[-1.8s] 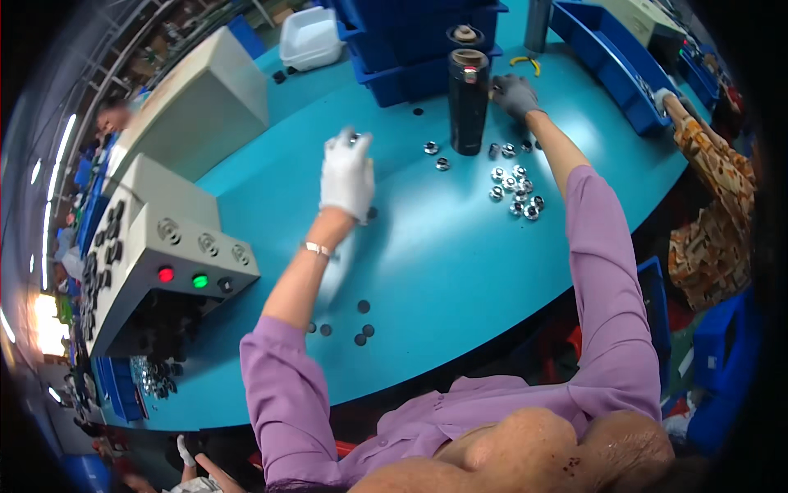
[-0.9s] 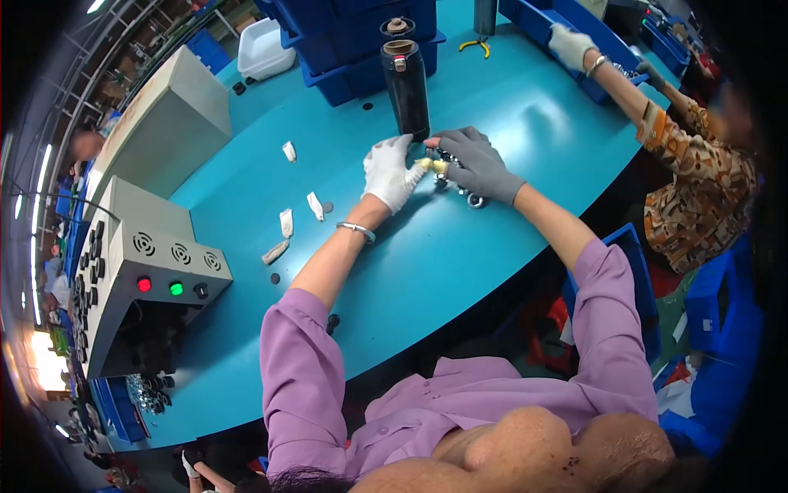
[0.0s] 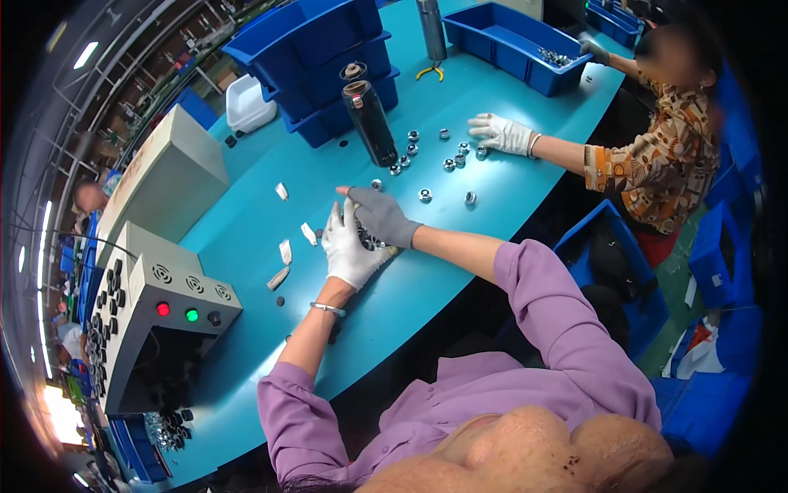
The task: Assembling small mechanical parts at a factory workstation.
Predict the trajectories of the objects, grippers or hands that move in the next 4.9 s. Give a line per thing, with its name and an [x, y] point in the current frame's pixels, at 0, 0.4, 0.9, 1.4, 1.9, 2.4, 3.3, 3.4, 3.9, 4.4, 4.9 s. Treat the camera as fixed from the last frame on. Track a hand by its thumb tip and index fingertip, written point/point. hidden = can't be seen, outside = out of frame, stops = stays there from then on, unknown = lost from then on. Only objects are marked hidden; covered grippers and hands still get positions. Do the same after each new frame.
pile of chrome wheel hubs: [368, 235] [373, 224] [376, 223] [378, 221] [376, 220] [365, 224] [349, 251] [349, 251] [361, 230] [369, 217] [374, 209]
small bunch of chrome wheel hubs: [441, 149] [441, 149] [441, 149] [395, 168] hidden hidden hidden hidden hidden hidden hidden
left hand: [392, 248]/[343, 201] [390, 248]/[346, 200] [395, 247]/[349, 199] [399, 242]/[354, 190] [400, 235]/[348, 187] [389, 243]/[337, 209] [345, 267]/[318, 242] [380, 308]/[353, 274] outside/[107, 418] [115, 360]/[66, 308] [228, 385]/[158, 307]
right hand: [356, 207]/[341, 192] [397, 196]/[391, 166] [439, 161]/[437, 125] [413, 164]/[409, 156] [368, 200]/[354, 184] [348, 185]/[333, 174] [370, 221]/[356, 232] [396, 264]/[380, 267] [450, 322]/[434, 320] [491, 169]/[488, 146] [408, 152]/[397, 140]

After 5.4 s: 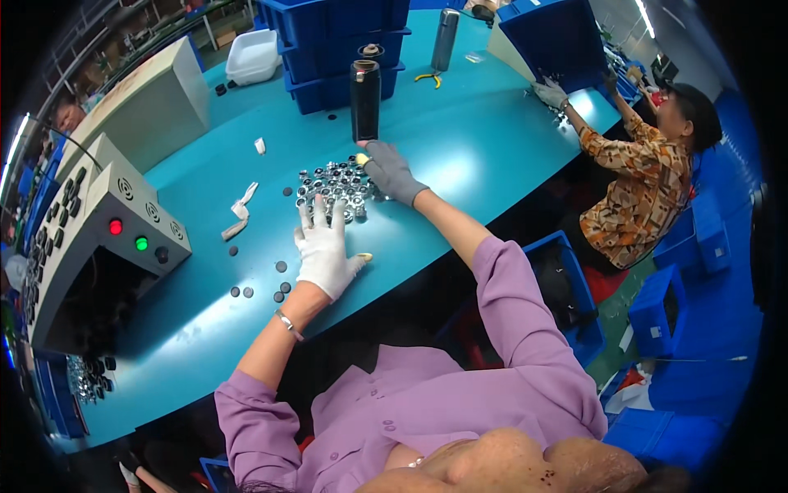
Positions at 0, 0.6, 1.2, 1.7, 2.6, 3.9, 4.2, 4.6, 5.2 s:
pile of chrome wheel hubs: [336, 191] [336, 196] [341, 194] [333, 195] [302, 205] stops
left hand: [362, 258]/[338, 203] [361, 240]/[327, 190] [350, 221]/[328, 185] [326, 202]/[315, 186] [249, 384]/[238, 376] [179, 374]/[167, 363] [142, 325]/[136, 316] [140, 241]/[133, 240] [121, 218]/[120, 219]
right hand: [363, 160]/[361, 145] [343, 174]/[337, 167] [373, 135]/[364, 143] [369, 204]/[378, 205] [326, 216]/[337, 210] [270, 180]/[254, 193] [197, 332]/[190, 330] [198, 354]/[191, 349] [206, 367]/[195, 360]

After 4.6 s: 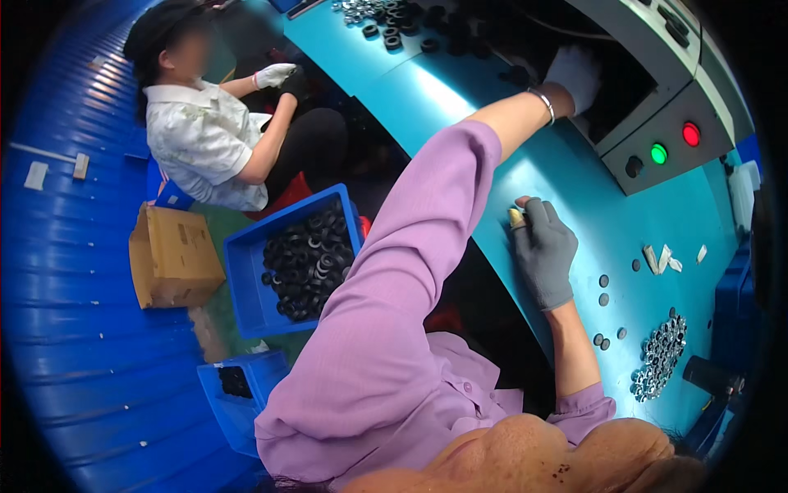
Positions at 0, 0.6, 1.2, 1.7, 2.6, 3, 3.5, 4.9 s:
handful of black rubber tires: hidden hidden hidden hidden hidden hidden [553, 85] [552, 323]
left hand: [602, 90]/[596, 77] [608, 52]/[603, 48] [638, 83]/[635, 78] [640, 84]/[638, 78] [626, 59]/[624, 52] [651, 99]/[654, 83] [555, 67]/[559, 65] [544, 309]/[561, 291]
right hand: [524, 218]/[529, 208] [510, 230]/[518, 215] [506, 235]/[514, 216] [505, 232]/[514, 211] [508, 224]/[517, 212] [488, 218]/[494, 204] [488, 210]/[494, 195] [563, 342]/[567, 326]

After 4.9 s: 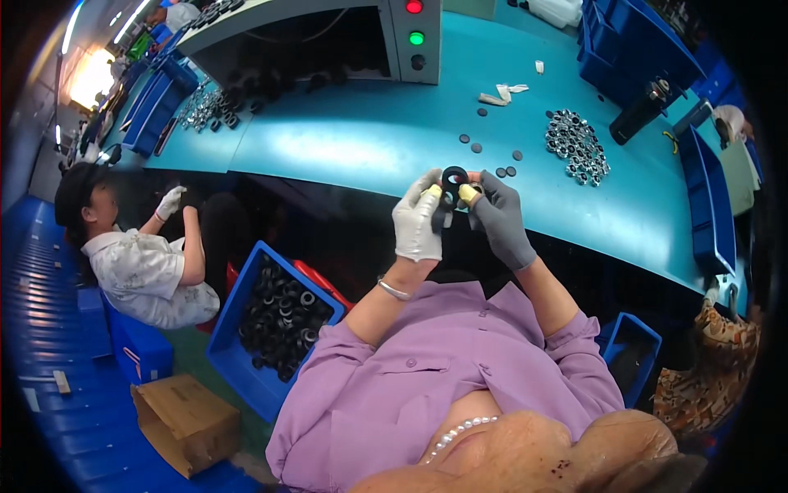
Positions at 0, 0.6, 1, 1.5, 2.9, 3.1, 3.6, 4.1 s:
handful of black rubber tires: [449, 192] [450, 186] [441, 190] [448, 191] [461, 274] [466, 269] [470, 272] [463, 283]
chrome wheel hub: hidden [476, 200] [476, 195] [477, 189] [476, 262] [487, 258] [488, 260] hidden
left hand: [435, 190]/[438, 172] [433, 170]/[451, 167] [433, 176]/[440, 165] [420, 179]/[442, 192] [456, 256]/[467, 260] [465, 254]/[473, 258] [472, 254]/[477, 256] [471, 261]/[474, 260]
right hand: [467, 193]/[459, 182] [472, 176]/[460, 178] [460, 169]/[450, 172] [480, 181]/[462, 180] [479, 268]/[472, 247] [493, 263]/[490, 244] [491, 272]/[489, 251] [483, 281]/[485, 262]

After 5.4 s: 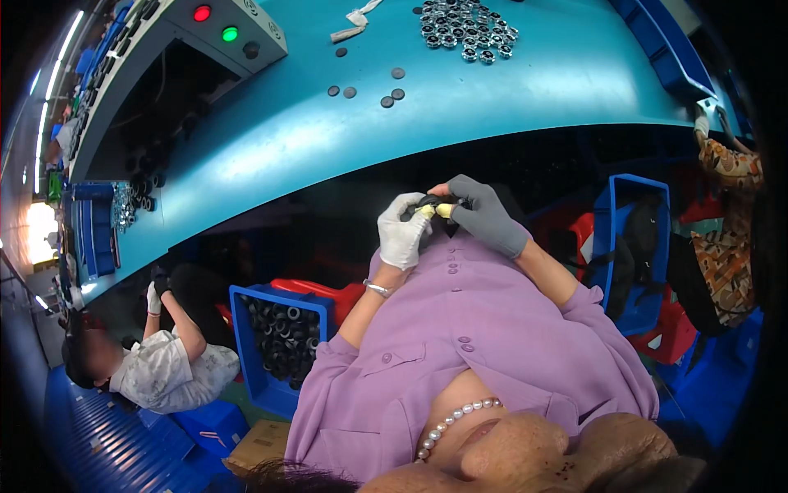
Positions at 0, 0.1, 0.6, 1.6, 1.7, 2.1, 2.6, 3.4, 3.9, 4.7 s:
left hand: [431, 209]/[428, 201] [434, 210]/[430, 204] [426, 196]/[432, 201] [443, 200]/[439, 191] [440, 195]/[436, 186] [436, 204]/[434, 201] [434, 210]/[432, 209] stops

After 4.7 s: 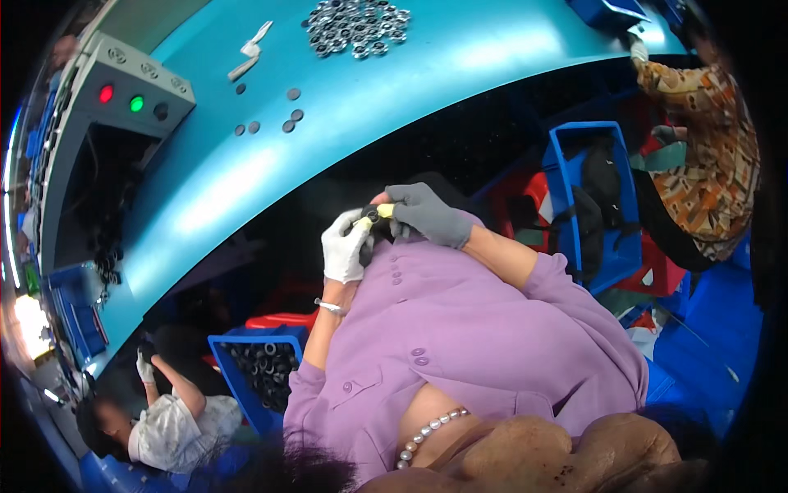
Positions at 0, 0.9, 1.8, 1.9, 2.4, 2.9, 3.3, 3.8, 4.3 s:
chrome wheel hub: hidden [415, 183] [398, 192] [397, 193] [389, 196] [381, 200] [380, 200] hidden hidden
left hand: [367, 218]/[370, 212] [339, 203]/[368, 197] [372, 208]/[380, 201] [371, 205]/[381, 204] [377, 198]/[386, 202] [377, 201]/[382, 197] stops
right hand: [388, 205]/[377, 206] [421, 187]/[407, 178] [411, 195]/[398, 189] [410, 198]/[398, 191] [395, 209]/[383, 194] [393, 204]/[379, 186] [395, 208]/[379, 184] [398, 212]/[387, 199] [388, 213]/[376, 201]

